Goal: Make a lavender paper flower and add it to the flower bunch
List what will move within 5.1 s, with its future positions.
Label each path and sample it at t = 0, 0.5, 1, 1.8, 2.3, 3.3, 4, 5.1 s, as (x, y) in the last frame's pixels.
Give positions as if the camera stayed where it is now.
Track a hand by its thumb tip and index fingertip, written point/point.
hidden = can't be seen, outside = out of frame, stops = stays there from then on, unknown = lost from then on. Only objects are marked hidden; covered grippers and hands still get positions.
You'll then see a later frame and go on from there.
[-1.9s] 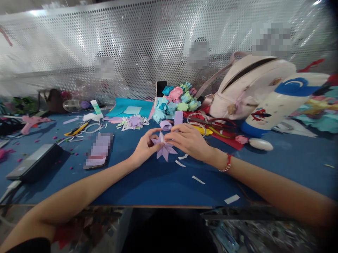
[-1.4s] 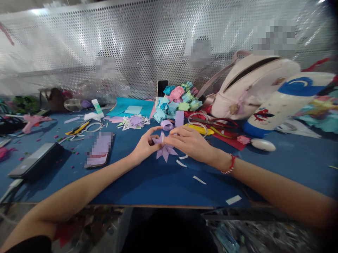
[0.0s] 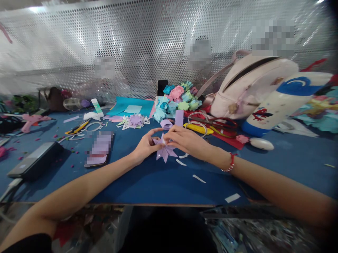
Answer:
right hand: (167, 142)/(165, 143) (168, 142)/(165, 142) (167, 145)/(166, 146) (170, 145)/(167, 150) (168, 145)/(165, 147) (167, 145)/(165, 145) (167, 145)/(167, 145) (169, 146)/(167, 148)

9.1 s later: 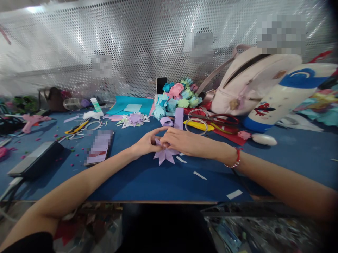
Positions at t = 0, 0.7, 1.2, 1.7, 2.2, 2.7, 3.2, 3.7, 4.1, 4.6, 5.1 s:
lavender paper star flower: (165, 150) (165, 150) (165, 149) (164, 148) (164, 142) (168, 146) (167, 145) (168, 145) (167, 143) (167, 142) (166, 138)
left hand: (167, 150)/(169, 129) (167, 148)/(169, 128) (167, 148)/(169, 128) (167, 147)/(168, 127) (166, 140)/(164, 127) (168, 146)/(166, 126) (167, 144)/(165, 127) (168, 145)/(166, 126) (168, 144)/(165, 126) (169, 144)/(165, 126) (168, 142)/(165, 128)
right hand: (169, 146)/(166, 150) (168, 144)/(165, 147) (167, 145)/(165, 146) (168, 144)/(166, 148) (179, 116)/(179, 117) (166, 141)/(169, 143) (165, 142)/(168, 143) (166, 144)/(165, 141) (166, 143)/(166, 140) (166, 142)/(165, 139) (166, 137)/(166, 134)

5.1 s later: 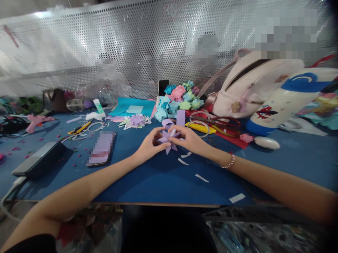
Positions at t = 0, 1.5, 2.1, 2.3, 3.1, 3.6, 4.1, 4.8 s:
lavender paper star flower: (168, 140) (164, 138) (164, 140) (163, 141) (163, 142) (164, 142) (166, 144) (161, 135)
left hand: (170, 143)/(167, 130) (166, 139)/(161, 126) (167, 140)/(162, 126) (166, 141)/(162, 128) (167, 142)/(164, 128) (169, 142)/(165, 128) (170, 143)/(166, 129) (161, 135)/(159, 128)
right hand: (168, 139)/(168, 136) (169, 137)/(169, 132) (171, 135)/(169, 135) (170, 136)/(168, 135) (169, 138)/(166, 139) (170, 140)/(166, 143) (170, 142)/(167, 142) (179, 122)/(177, 129)

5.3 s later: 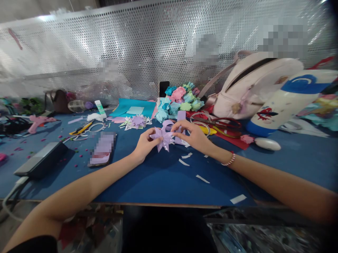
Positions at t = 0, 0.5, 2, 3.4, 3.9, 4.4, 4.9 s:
left hand: (164, 138)/(162, 133) (160, 134)/(158, 131) (167, 141)/(166, 133) (168, 142)/(168, 132) (169, 142)/(169, 133) (168, 139)/(165, 131) (168, 144)/(166, 126)
right hand: (172, 133)/(173, 132) (172, 138)/(170, 134) (168, 141)/(168, 136) stops

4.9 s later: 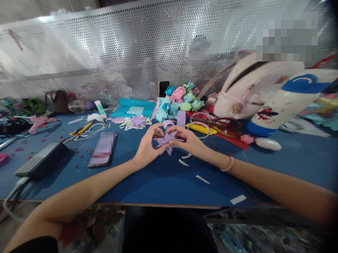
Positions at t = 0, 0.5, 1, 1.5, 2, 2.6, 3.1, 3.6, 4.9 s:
left hand: (167, 144)/(166, 126) (168, 145)/(170, 130) (169, 146)/(170, 130) (166, 144)/(168, 129) (164, 139)/(166, 129) (165, 141)/(164, 140) (165, 141)/(162, 142) (165, 138)/(163, 144) (166, 138)/(166, 139)
right hand: (168, 142)/(166, 134) (168, 143)/(167, 136) (170, 144)/(166, 138) (171, 151)/(163, 137) (174, 131)/(170, 131) (174, 132)/(170, 135) (174, 132)/(170, 136) (174, 131)/(170, 134) (177, 126)/(173, 128)

